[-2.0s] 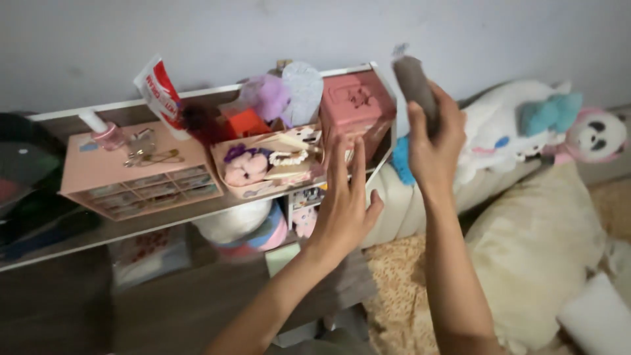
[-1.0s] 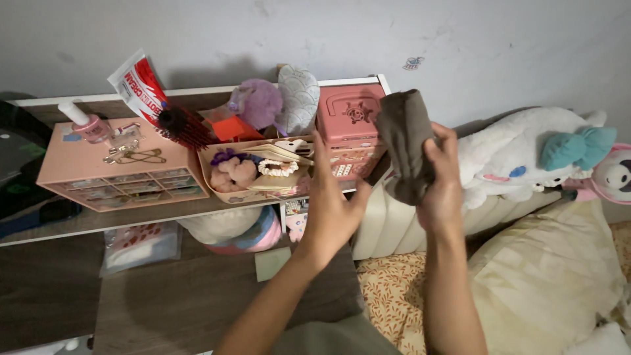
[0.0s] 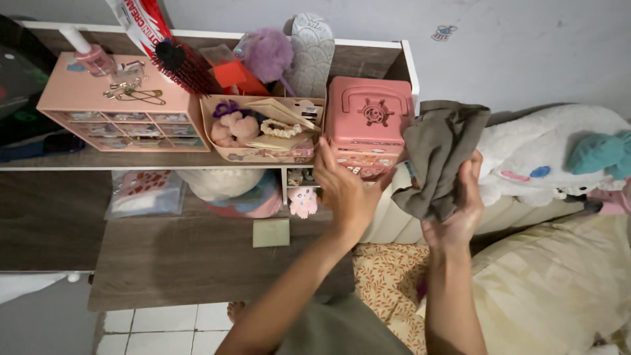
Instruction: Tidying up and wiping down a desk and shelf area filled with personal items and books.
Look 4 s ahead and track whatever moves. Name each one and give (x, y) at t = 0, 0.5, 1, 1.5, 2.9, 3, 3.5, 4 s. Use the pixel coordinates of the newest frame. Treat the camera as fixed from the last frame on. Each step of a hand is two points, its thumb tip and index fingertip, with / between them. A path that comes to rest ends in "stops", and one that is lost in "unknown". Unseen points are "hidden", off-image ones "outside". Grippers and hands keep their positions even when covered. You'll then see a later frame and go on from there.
dark gray cloth: (440, 158) (439, 122) (395, 172) (341, 145) (466, 101) (453, 149) (453, 96) (386, 222)
pink toy safe: (367, 126) (370, 167) (364, 153) (376, 131) (392, 161) (380, 159) (379, 176) (365, 124)
left hand: (395, 169)/(319, 139) (387, 207)/(318, 176) (388, 197)/(320, 161) (382, 185)/(331, 155) (359, 212)/(343, 106) (348, 195)/(337, 113) (329, 190)/(351, 161) (336, 148)/(345, 130)
right hand: (472, 163)/(461, 148) (444, 140)/(455, 107) (419, 196)/(413, 167) (368, 182)/(353, 152) (444, 160)/(473, 118) (434, 182)/(459, 143) (438, 175)/(444, 153) (420, 194)/(408, 171)

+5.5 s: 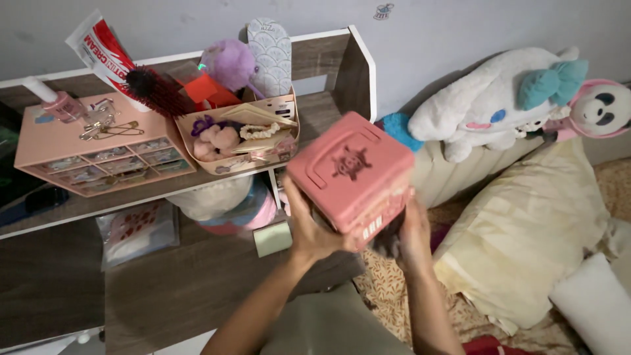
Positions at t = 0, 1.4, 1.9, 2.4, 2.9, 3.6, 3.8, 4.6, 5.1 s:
dark gray cloth: (388, 237) (334, 117) (317, 109) (329, 110) (353, 57) (365, 63) (377, 90) (412, 155) (406, 158)
pink toy safe: (351, 179) (279, 226) (280, 226) (285, 213) (283, 208) (297, 204) (303, 201) (350, 136) (365, 125)
left hand: (366, 229)/(310, 168) (305, 277)/(230, 227) (302, 273)/(233, 222) (297, 251)/(239, 203) (292, 244)/(240, 193) (308, 243)/(252, 187) (312, 241)/(257, 181) (364, 186)/(305, 125) (367, 164)/(305, 104)
right hand: (413, 197)/(391, 202) (337, 141)/(338, 118) (315, 137)/(305, 118) (334, 131)/(334, 108) (357, 85)/(361, 56) (383, 81)/(376, 50) (383, 125)/(382, 90) (388, 170)/(430, 142) (379, 160)/(423, 152)

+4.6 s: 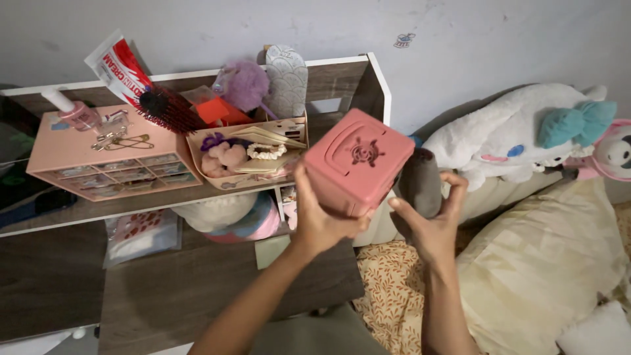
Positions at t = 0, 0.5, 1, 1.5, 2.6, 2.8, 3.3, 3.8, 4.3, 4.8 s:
dark gray cloth: (419, 189) (413, 191) (382, 182) (342, 173) (308, 196) (316, 202) (319, 197) (332, 228) (319, 217) (262, 157)
pink toy safe: (357, 164) (372, 152) (351, 131) (337, 121) stops
peach organizer caddy with hair accessories: (250, 151) (250, 151) (250, 151) (250, 151) (249, 162) (255, 168) (258, 170) (258, 206) (225, 267) (145, 304)
left hand: (368, 219)/(312, 153) (372, 196)/(313, 133) (333, 170)/(308, 137) (317, 185)/(309, 155) (217, 214)/(188, 188) (214, 220)/(195, 200) (204, 196)/(200, 197) (196, 234)/(186, 212) (153, 312)/(153, 281) outside/(76, 321)
right hand: (394, 202)/(439, 178) (385, 191)/(431, 186) (358, 180)/(396, 183) (331, 183)/(354, 174) (296, 199)/(319, 190) (305, 207)/(327, 197) (308, 200)/(326, 192) (326, 236)/(354, 221) (305, 230)/(315, 207) (247, 175)/(255, 142)

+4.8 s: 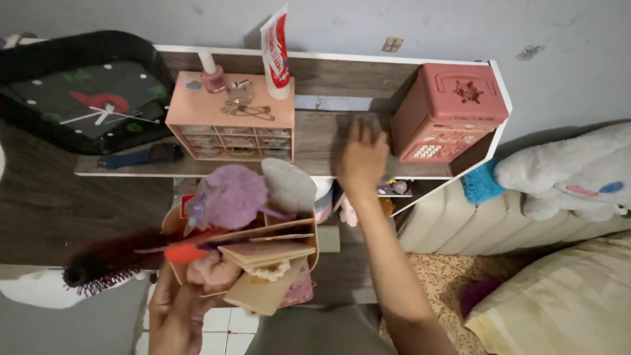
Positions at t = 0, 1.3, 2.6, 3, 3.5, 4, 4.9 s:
dark gray cloth: (361, 133) (348, 145) (385, 86) (337, 133) (355, 178) (421, 226) (413, 187)
peach organizer caddy with hair accessories: (242, 247) (216, 250) (216, 267) (228, 260) (276, 244) (324, 224) (358, 149)
left hand: (195, 286)/(188, 246) (170, 292)/(163, 248) (167, 309)/(164, 270) (179, 306)/(174, 265) (222, 278)/(218, 250) (266, 238)/(264, 211) (316, 175)/(301, 149)
right hand: (341, 147)/(358, 118) (345, 172)/(338, 139) (363, 101)/(385, 76) (342, 150)/(335, 122) (355, 215)/(352, 191) (434, 218)/(449, 204) (386, 189)/(435, 177)

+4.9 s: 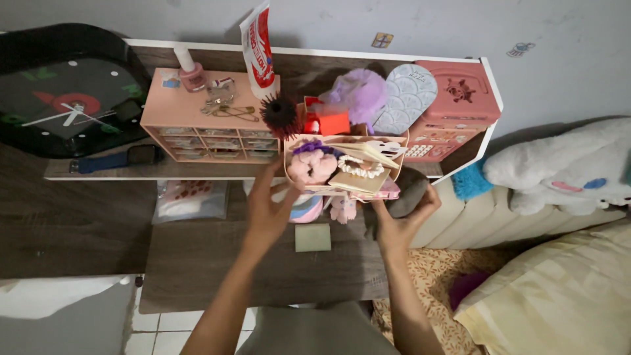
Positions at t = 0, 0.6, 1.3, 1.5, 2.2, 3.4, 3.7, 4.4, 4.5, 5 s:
dark gray cloth: (402, 195) (372, 200) (347, 213) (324, 195) (295, 163) (301, 182) (302, 190) (270, 236) (270, 226) (234, 141)
peach organizer caddy with hair accessories: (345, 158) (345, 143) (355, 131) stops
pink mini drawer box with toiletries: (213, 115) (213, 115) (213, 115) (213, 115) (208, 110) (206, 138) (209, 146) (124, 225) (115, 236) (78, 278)
left hand: (300, 186)/(285, 157) (308, 181)/(289, 179) (246, 183)/(241, 179) (187, 180)/(171, 166) (151, 139)/(139, 115) (120, 159)/(141, 110) (122, 167)/(143, 111) (49, 263)/(58, 194) (35, 281)/(47, 210) outside/(5, 258)
right hand: (374, 197)/(426, 185) (350, 192)/(388, 187) (336, 211)/(379, 200) (310, 199)/(351, 181) (277, 162)/(302, 151) (282, 168)/(296, 166) (286, 176)/(303, 176) (263, 228)/(287, 201) (270, 216)/(292, 187) (220, 159)/(245, 133)

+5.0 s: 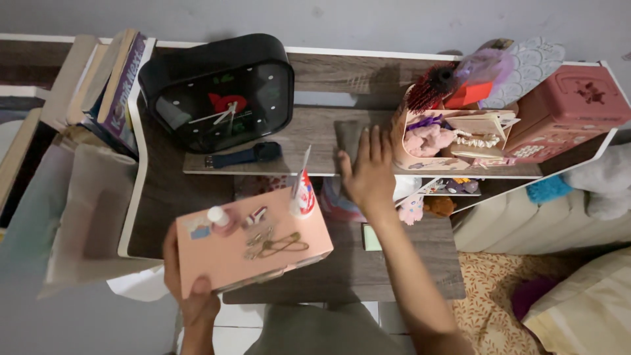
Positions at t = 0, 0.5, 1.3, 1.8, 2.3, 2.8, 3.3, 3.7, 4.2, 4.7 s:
dark gray cloth: (357, 138) (314, 125) (361, 150) (320, 126) (352, 152) (318, 59) (342, 69) (368, 54) (314, 92) (389, 218)
pink mini drawer box with toiletries: (253, 245) (250, 249) (249, 255) (252, 250) (251, 253) (249, 250) (241, 256) (246, 257) (243, 255) (262, 240)
left hand: (200, 285)/(182, 225) (196, 295)/(181, 233) (191, 300)/(180, 230) (196, 294)/(183, 228) (193, 298)/(183, 228) (189, 293)/(176, 230) (177, 300)/(169, 232) (182, 303)/(173, 231) (179, 300)/(174, 229) (203, 275)/(195, 213)
right hand: (343, 154)/(368, 131) (312, 143)/(319, 108) (361, 170)/(360, 135) (318, 153)/(309, 117) (362, 169)/(351, 136) (321, 92)/(324, 47) (323, 76)/(309, 23) (364, 80)/(375, 34) (324, 126)/(322, 84) (397, 194)/(400, 193)

